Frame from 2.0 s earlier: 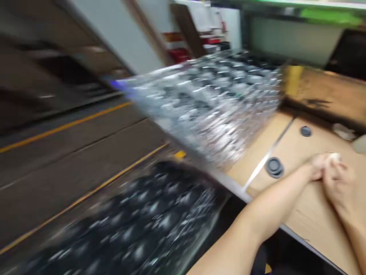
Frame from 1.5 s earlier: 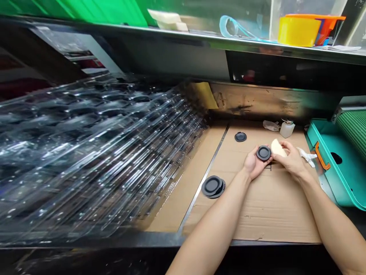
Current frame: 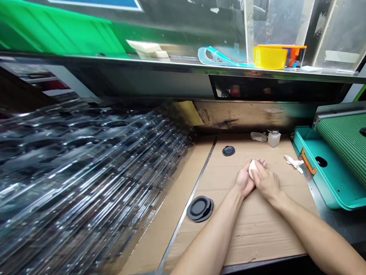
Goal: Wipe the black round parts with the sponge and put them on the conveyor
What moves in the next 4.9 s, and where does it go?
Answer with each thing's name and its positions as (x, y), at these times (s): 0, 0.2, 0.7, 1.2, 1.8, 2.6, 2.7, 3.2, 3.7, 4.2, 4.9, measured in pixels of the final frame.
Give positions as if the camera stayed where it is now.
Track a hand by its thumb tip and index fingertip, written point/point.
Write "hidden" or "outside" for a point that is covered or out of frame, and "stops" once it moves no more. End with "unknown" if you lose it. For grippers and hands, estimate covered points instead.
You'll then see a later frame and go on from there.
black round part: (253, 166) (253, 166) (252, 162) (255, 163) (250, 170) (243, 184) (246, 183) (259, 174) (256, 174) (259, 178) (262, 181)
cream half-round sponge: (252, 168) (267, 156) (268, 160) (269, 159) (268, 159) (267, 160) (266, 164) hidden hidden hidden (252, 174)
twisted white cloth: (295, 163) (295, 163) (295, 163) (295, 163) (295, 163) (295, 163) (295, 163) (282, 157) (271, 175) hidden hidden
left hand: (250, 159)/(259, 157) (247, 160)/(256, 157) (249, 158)/(253, 153) (265, 166)/(247, 148) (251, 165)/(251, 163) (240, 185)/(249, 179) (242, 183)/(250, 178) (259, 175)/(265, 169) (256, 174)/(265, 170) (264, 179)/(265, 175) (265, 181)/(268, 174)
right hand: (257, 166)/(260, 156) (267, 158)/(270, 153) (268, 159)/(269, 156) (267, 159)/(269, 156) (268, 158)/(271, 155) (267, 160)/(269, 157) (264, 162)/(266, 162) (281, 156)/(281, 158) (261, 163)/(264, 167) (263, 171)/(262, 174) (269, 172)/(268, 175)

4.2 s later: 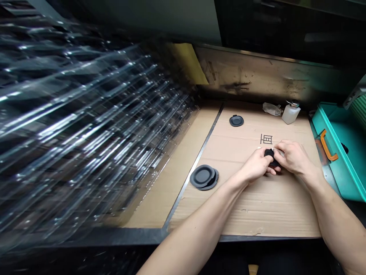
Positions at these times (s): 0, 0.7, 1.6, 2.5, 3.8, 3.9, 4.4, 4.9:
black round part: (271, 158) (274, 162) (209, 178) (207, 176) stops
black round part: outside outside outside outside (263, 141) (263, 141) (264, 143) (266, 141)
cream half-round sponge: hidden (260, 152) (260, 152) hidden (272, 133) (263, 141) (275, 135) (268, 153)
left hand: (276, 160)/(278, 156) (276, 163)/(281, 156) (213, 171)/(216, 163) outside (257, 133)/(266, 132) (258, 134)/(267, 134) (258, 134)/(267, 135) (262, 135)/(271, 137)
right hand: (275, 151)/(273, 154) (282, 153)/(280, 157) (288, 143)/(286, 144) (264, 155)/(264, 148) (266, 147)/(264, 137) (266, 147)/(264, 137) (273, 145)/(274, 133) (269, 148)/(267, 143)

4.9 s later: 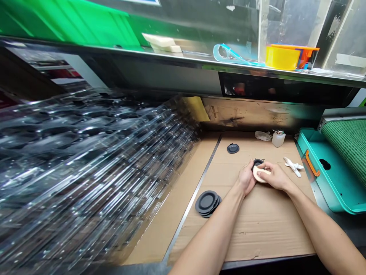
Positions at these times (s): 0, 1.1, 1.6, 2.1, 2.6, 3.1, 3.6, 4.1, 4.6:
black round part: (259, 163) (260, 167) (258, 167) (255, 167) (257, 166) (250, 167) (257, 168) (262, 169) (267, 169)
cream half-round sponge: (260, 174) (267, 169) (260, 164) (260, 164) (272, 162) stops
twisted white cloth: (294, 167) (294, 167) (294, 167) (294, 167) (294, 167) (286, 157) (275, 164) (284, 130) (284, 129)
left hand: (255, 158)/(263, 160) (258, 159)/(264, 161) (257, 160)/(263, 161) (255, 161)/(263, 159) (251, 160)/(260, 159) (246, 161)/(256, 158) (252, 161)/(264, 163) (255, 156)/(265, 162) (258, 157)/(267, 162)
right hand: (261, 169)/(259, 165) (264, 168)/(264, 166) (262, 165)/(262, 162) (262, 164)/(265, 161) (272, 160)/(275, 162) (286, 157)/(286, 160) (270, 161)/(268, 163) (284, 130)/(285, 132) (285, 128)/(285, 130)

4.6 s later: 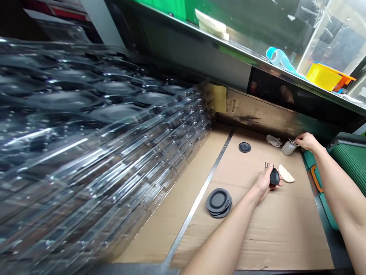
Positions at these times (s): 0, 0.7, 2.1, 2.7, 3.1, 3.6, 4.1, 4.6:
black round part: (274, 177) (274, 176) (277, 185) (278, 189) (276, 186) (266, 175) (274, 181) (277, 183)
twisted white cloth: (295, 141) (296, 140) hidden (281, 181) (284, 177) (288, 173) hidden hidden
left hand: (271, 164)/(278, 171) (268, 160)/(275, 168) (276, 174)/(279, 189) (277, 177)/(280, 191) (274, 175)/(279, 186) (263, 170)/(272, 171) (271, 170)/(277, 177) (276, 171)/(279, 186)
right hand: (296, 141)/(295, 143) (296, 140)/(296, 141) (278, 179)/(278, 182) (279, 180)/(279, 184) (280, 181)/(280, 185) (286, 172)/(284, 174) (279, 177)/(277, 179) (279, 178)/(279, 183)

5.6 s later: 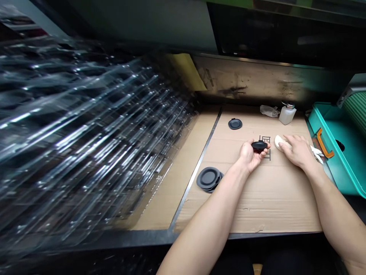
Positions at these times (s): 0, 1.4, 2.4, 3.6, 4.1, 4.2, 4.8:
black round part: (259, 145) (272, 142) (243, 120) (232, 125) stops
left hand: (255, 141)/(267, 141) (279, 150)/(263, 126) (244, 131)/(250, 114) (275, 113)/(274, 100) outside outside outside
right hand: (283, 145)/(284, 136) (277, 147)/(277, 142) (276, 147)/(277, 144) (275, 147)/(275, 145) unknown

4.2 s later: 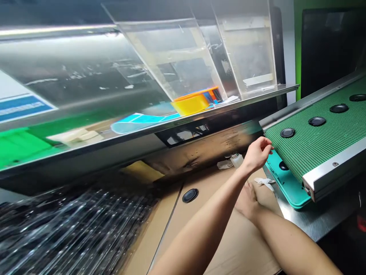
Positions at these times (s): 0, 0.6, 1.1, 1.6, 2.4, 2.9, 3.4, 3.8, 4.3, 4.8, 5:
black round part: (288, 133) (270, 129) (208, 200) (213, 198) (215, 195) (216, 194) (217, 194) (220, 195) (217, 199) (218, 197) (219, 196)
cream half-round sponge: hidden hidden (229, 185) (225, 184) (224, 185) (233, 181) (226, 202) (229, 182) (226, 193) (224, 194) (235, 183)
left hand: (272, 144)/(271, 144) (281, 132)/(271, 132) (205, 189)/(218, 189) (218, 187)/(224, 181) (220, 187)/(224, 184) (217, 187)/(222, 184) (219, 187)/(226, 184) (220, 188)/(226, 185) (220, 189)/(225, 186) (221, 189)/(226, 187) (217, 190)/(223, 187)

